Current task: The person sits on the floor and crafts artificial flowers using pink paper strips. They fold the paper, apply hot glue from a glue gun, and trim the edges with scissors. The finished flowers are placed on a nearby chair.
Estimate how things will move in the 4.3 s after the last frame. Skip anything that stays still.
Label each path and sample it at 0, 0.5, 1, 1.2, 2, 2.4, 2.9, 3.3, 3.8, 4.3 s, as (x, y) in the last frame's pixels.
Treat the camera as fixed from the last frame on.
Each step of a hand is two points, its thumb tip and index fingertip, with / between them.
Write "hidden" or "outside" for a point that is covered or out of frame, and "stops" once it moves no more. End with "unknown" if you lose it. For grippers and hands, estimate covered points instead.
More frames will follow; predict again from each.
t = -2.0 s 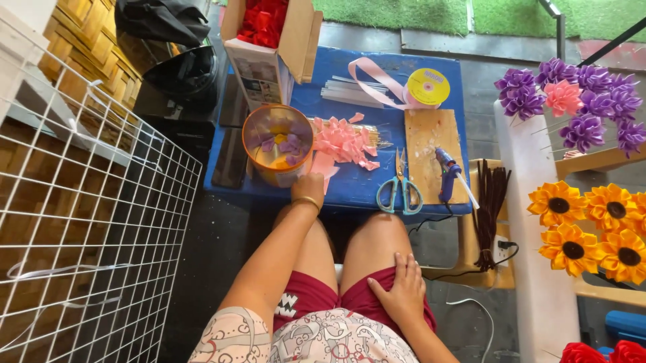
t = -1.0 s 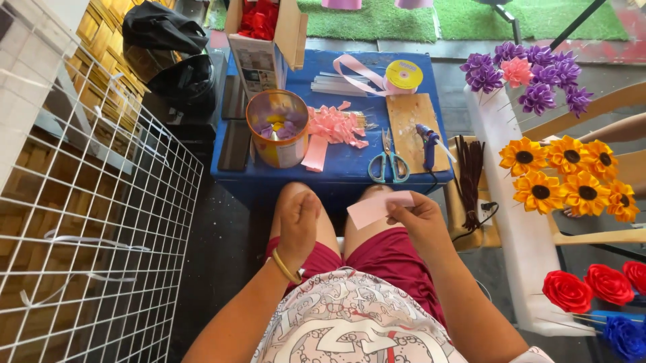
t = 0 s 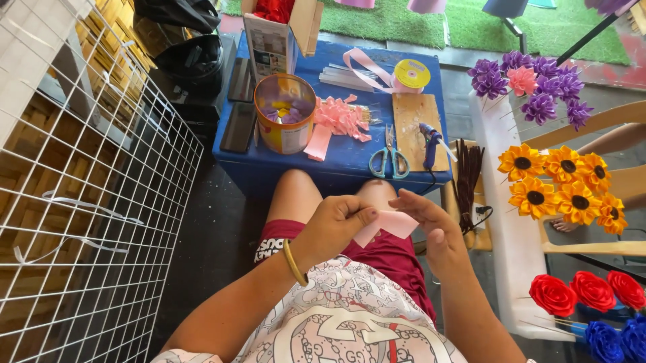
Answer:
short pink ribbon strip: (385, 224) (388, 226) (389, 226) (389, 227) (381, 225) (379, 225) (381, 228) (381, 229) (378, 238) (380, 261)
left hand: (375, 207)/(377, 219) (378, 216)/(381, 222) (381, 217)/(387, 220) (380, 219)/(386, 220) (377, 212)/(383, 214) (375, 209)/(382, 208) (375, 214)/(382, 211) (374, 217)/(382, 212) (376, 220)/(379, 223) (367, 256)/(363, 258)
right hand: (442, 233)/(402, 194) (390, 222)/(392, 232) (391, 221)/(394, 225) (391, 221)/(395, 225) (392, 227)/(378, 213) (388, 227)/(385, 205) (386, 223)/(387, 221) (386, 223)/(387, 223) (378, 231)/(382, 233) (374, 254)/(379, 256)

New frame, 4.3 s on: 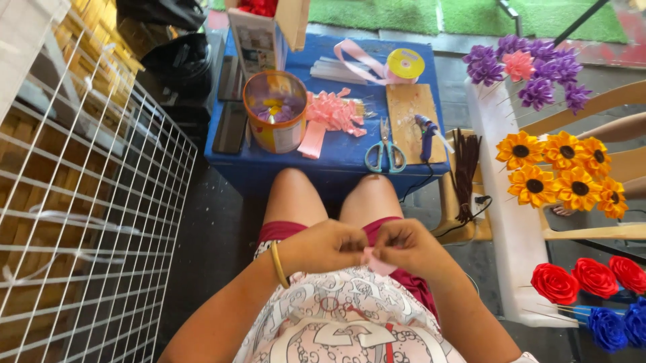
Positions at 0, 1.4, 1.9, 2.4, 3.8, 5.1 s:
short pink ribbon strip: (378, 260) hidden hidden (342, 198) (357, 178) (357, 171)
blue hot glue gun: (427, 132) (427, 132) (432, 133) (453, 121) (411, 196) (434, 153)
right hand: (371, 253)/(376, 255) (391, 200)/(390, 197) (407, 148)/(430, 150) (434, 137)/(435, 138) (404, 220)/(415, 204) (429, 162)/(428, 166)

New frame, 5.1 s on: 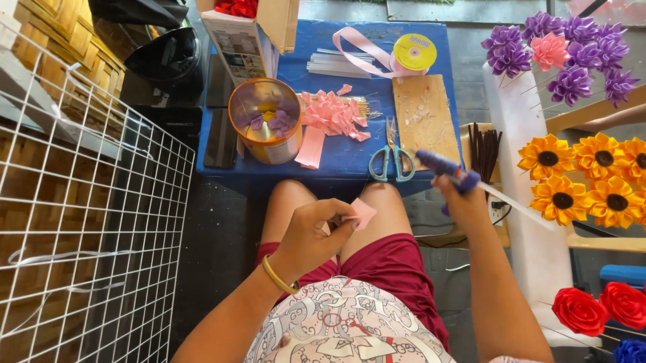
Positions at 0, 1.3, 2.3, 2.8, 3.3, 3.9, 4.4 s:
short pink ribbon strip: (359, 214) (374, 238) (371, 245) (366, 219) (352, 200) (352, 193) (348, 200)
blue hot glue gun: (449, 173) (434, 134) (434, 134) (434, 134) (434, 130) (435, 209) (415, 220)
left hand: (353, 223)/(357, 218) (380, 244)/(373, 229) (376, 253)/(370, 232) (363, 213)/(368, 212) (348, 194)/(354, 196) (347, 188)/(352, 192) (340, 193)/(347, 198)
right hand: (444, 179)/(443, 181) (386, 235)/(380, 227) (383, 242)/(382, 232) (415, 199)/(411, 199) (422, 135)/(430, 141) (423, 222)/(422, 213) (406, 236)/(410, 223)

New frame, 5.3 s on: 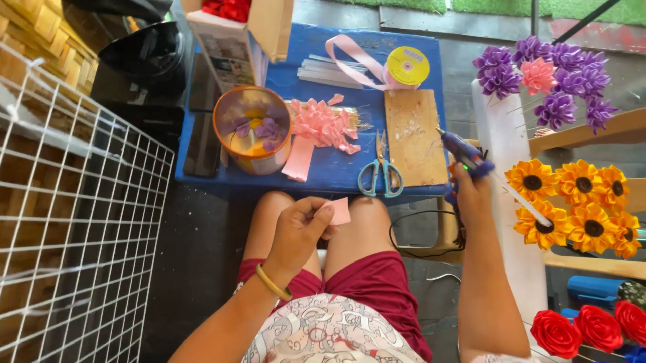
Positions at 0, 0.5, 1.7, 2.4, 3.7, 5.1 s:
short pink ribbon strip: (337, 212) (342, 212) (352, 268) (355, 271) (336, 220) (339, 229)
blue hot glue gun: (465, 157) (427, 147) (420, 182) (420, 182) (439, 143) (408, 254)
left hand: (331, 208)/(336, 210) (338, 209)/(342, 210) (352, 270)/(356, 270) (355, 271)/(356, 265) (338, 219)/(338, 215) (339, 231)/(340, 226)
right hand: (457, 165)/(452, 170) (414, 151)/(425, 156) (369, 269)/(367, 271) (366, 272)/(365, 275) (427, 153)/(430, 155) (405, 261)/(412, 244)

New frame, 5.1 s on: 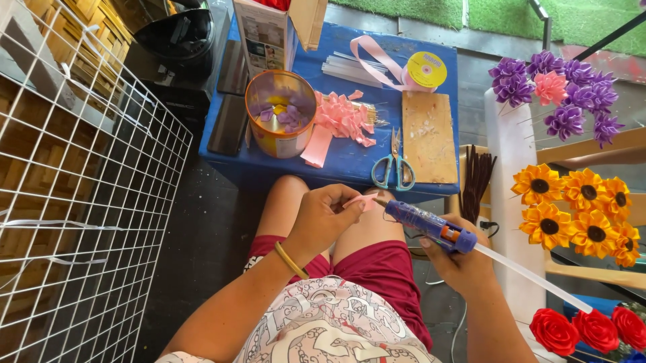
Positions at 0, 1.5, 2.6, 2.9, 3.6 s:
short pink ribbon strip: (362, 203) (372, 203) (368, 228) (361, 234) (365, 225)
blue hot glue gun: (429, 226) (448, 150) stops
left hand: (363, 204)/(362, 201) (369, 204)/(377, 197) (369, 228)/(372, 222) (368, 232)/(369, 225) (363, 226)/(365, 225)
right hand: (421, 240)/(428, 225) (407, 198)/(399, 192) (398, 224)/(377, 223) (371, 232)/(371, 244) (396, 229)/(377, 212)

